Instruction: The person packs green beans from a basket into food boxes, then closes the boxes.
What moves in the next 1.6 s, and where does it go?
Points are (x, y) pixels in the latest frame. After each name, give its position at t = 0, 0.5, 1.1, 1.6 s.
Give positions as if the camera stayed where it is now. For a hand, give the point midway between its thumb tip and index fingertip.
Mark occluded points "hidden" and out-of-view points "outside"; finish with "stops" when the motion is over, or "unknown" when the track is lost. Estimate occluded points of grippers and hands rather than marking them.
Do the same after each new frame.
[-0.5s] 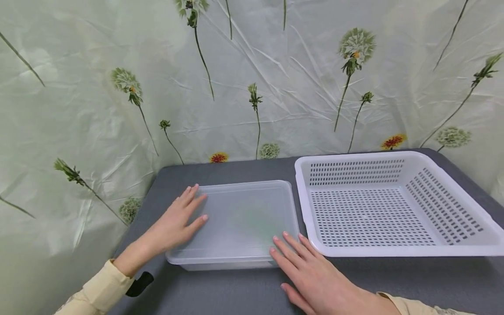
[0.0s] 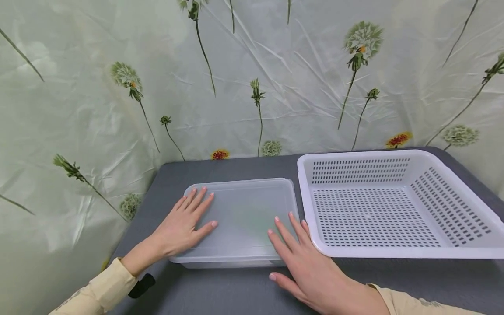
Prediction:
left hand: (212, 209) (235, 203) (293, 216) (293, 257)
right hand: (267, 256) (264, 272) (284, 180) (269, 185)

